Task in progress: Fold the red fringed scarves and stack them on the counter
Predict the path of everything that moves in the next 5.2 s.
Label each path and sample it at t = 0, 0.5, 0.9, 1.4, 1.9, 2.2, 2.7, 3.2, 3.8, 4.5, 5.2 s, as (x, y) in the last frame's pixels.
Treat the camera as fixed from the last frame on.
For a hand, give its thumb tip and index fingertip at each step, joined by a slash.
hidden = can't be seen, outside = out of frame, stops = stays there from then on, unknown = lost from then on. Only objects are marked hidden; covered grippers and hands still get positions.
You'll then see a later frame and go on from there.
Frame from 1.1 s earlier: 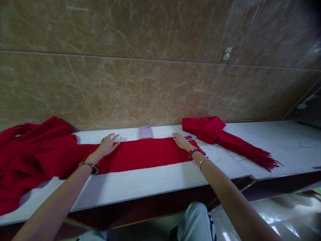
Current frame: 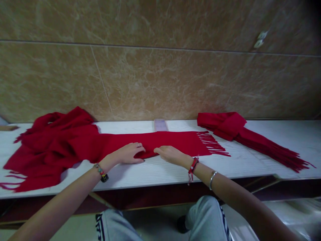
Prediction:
red fringed scarf: (125, 141) (131, 148) (134, 148) (137, 148) (147, 136) (162, 133) (151, 139) (149, 140) (125, 142) (121, 142) (125, 140)
left hand: (144, 162)/(146, 154) (141, 136)/(141, 135) (145, 134)/(145, 135) (149, 133)/(149, 132) (158, 116)/(158, 114) (178, 109)/(179, 107) (194, 124)/(195, 123) (195, 128)/(196, 126) (156, 146)/(158, 140) (155, 156)/(159, 146) (152, 140)/(155, 136)
right hand: (160, 154)/(156, 154) (152, 158)/(151, 158) (149, 159)/(148, 160) (149, 160)/(148, 161) (164, 146)/(161, 147) (193, 140)/(186, 136) (215, 151)/(208, 148) (213, 152)/(208, 152) (180, 146)/(177, 139) (186, 145)/(182, 138) (174, 152)/(169, 141)

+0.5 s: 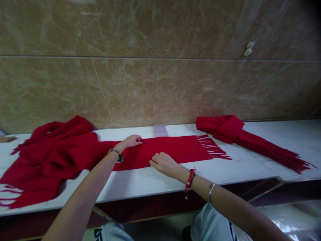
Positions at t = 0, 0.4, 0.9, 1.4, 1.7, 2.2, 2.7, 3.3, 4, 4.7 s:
red fringed scarf: (131, 155) (134, 155) (138, 155) (148, 143) (163, 139) (152, 145) (150, 147) (126, 149) (121, 150) (125, 147)
left hand: (142, 143)/(142, 141) (146, 141)/(145, 141) (150, 139)/(150, 138) (157, 122)/(158, 120) (177, 114)/(178, 112) (194, 129)/(195, 127) (195, 133)/(196, 130) (157, 153)/(159, 145) (156, 162)/(160, 152) (152, 146)/(156, 142)
right hand: (153, 165)/(152, 164) (151, 166)/(149, 168) (151, 168)/(149, 168) (165, 152)/(162, 153) (193, 145)/(187, 141) (216, 155)/(209, 152) (214, 156)/(210, 156) (181, 152)/(177, 144) (187, 150)/(183, 143) (175, 158)/(170, 147)

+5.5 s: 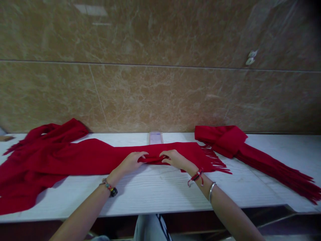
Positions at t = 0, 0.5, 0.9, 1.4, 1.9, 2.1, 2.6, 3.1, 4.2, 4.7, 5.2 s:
red fringed scarf: (118, 156) (119, 155) (118, 155) (118, 156) (113, 154) (110, 153) (111, 153) (114, 155) (128, 151) (136, 152) (137, 152)
left hand: (143, 161)/(149, 154) (146, 164)/(149, 160) (144, 160)/(147, 159) (144, 160)/(147, 159) (137, 161)/(140, 159) (133, 154)/(136, 153) (135, 161)/(136, 158) (140, 157)/(139, 155) (117, 146)/(123, 141) (133, 157)/(134, 154) (132, 153)/(133, 154)
right hand: (162, 160)/(158, 158) (163, 160)/(161, 161) (161, 164)/(158, 160) (160, 161)/(158, 158) (151, 161)/(150, 161) (151, 159)/(150, 161) (152, 155)/(152, 157) (153, 153)/(152, 154) stops

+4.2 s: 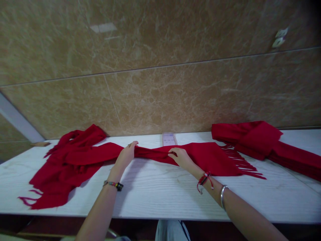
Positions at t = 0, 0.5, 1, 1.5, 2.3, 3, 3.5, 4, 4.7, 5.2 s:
red fringed scarf: (143, 153) (151, 154) (152, 154) (151, 159) (155, 157) (151, 156) stops
left hand: (132, 148)/(137, 143) (148, 159)/(148, 156) (147, 154)/(148, 156) (139, 166)/(144, 164) (149, 164)/(151, 163) (141, 160)/(144, 159) (144, 149)/(147, 150) (141, 155)/(147, 153) (140, 155)/(148, 151) (135, 155)/(140, 152)
right hand: (169, 154)/(168, 156) (169, 155)/(168, 155) (168, 156)/(167, 156) (166, 165)/(165, 166) (170, 160)/(168, 160) (160, 159)/(157, 159) (160, 154)/(158, 154) stops

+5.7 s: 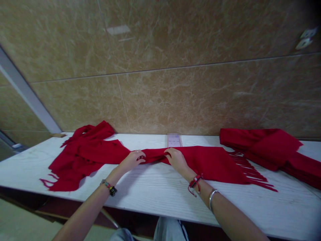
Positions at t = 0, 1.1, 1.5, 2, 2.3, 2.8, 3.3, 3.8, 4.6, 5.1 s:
red fringed scarf: (153, 155) (150, 156) (150, 163) (146, 163) (146, 163) (146, 160) stops
left hand: (145, 160)/(146, 160) (131, 156)/(139, 153) (136, 171)/(141, 171) (134, 171)/(141, 168) (135, 171)/(141, 169) (137, 171)/(140, 170) (138, 171)/(141, 170) (135, 170)/(138, 168) (135, 169)/(139, 168) (138, 171)/(140, 170)
right hand: (167, 154)/(164, 154) (159, 166)/(157, 166) (159, 153)/(157, 155) (147, 154)/(146, 153) (146, 151)/(144, 153) (147, 145)/(146, 144) unknown

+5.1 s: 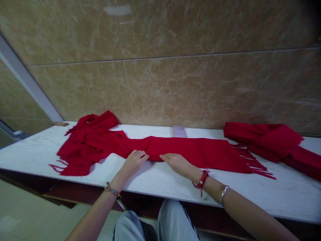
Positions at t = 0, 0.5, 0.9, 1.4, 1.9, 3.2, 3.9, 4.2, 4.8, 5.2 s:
red fringed scarf: (153, 148) (153, 147) (152, 148) (151, 146) (152, 143) (154, 145) (153, 142) (154, 144) (154, 141) (153, 148)
left hand: (146, 159)/(148, 158) (146, 158)/(147, 159) (133, 155)/(137, 153) (118, 152)/(125, 146) (125, 148)/(130, 145) (132, 150)/(132, 151) (121, 146)/(120, 146) (116, 144)/(115, 143) (67, 120)/(70, 119) unknown
right hand: (167, 161)/(160, 158) (159, 160)/(157, 160) (163, 162)/(161, 163) (169, 148)/(165, 147) (172, 145)/(168, 143) (170, 146)/(167, 146) (170, 143)/(167, 143) (171, 143)/(167, 143) (176, 141)/(172, 140) (170, 147)/(166, 148)

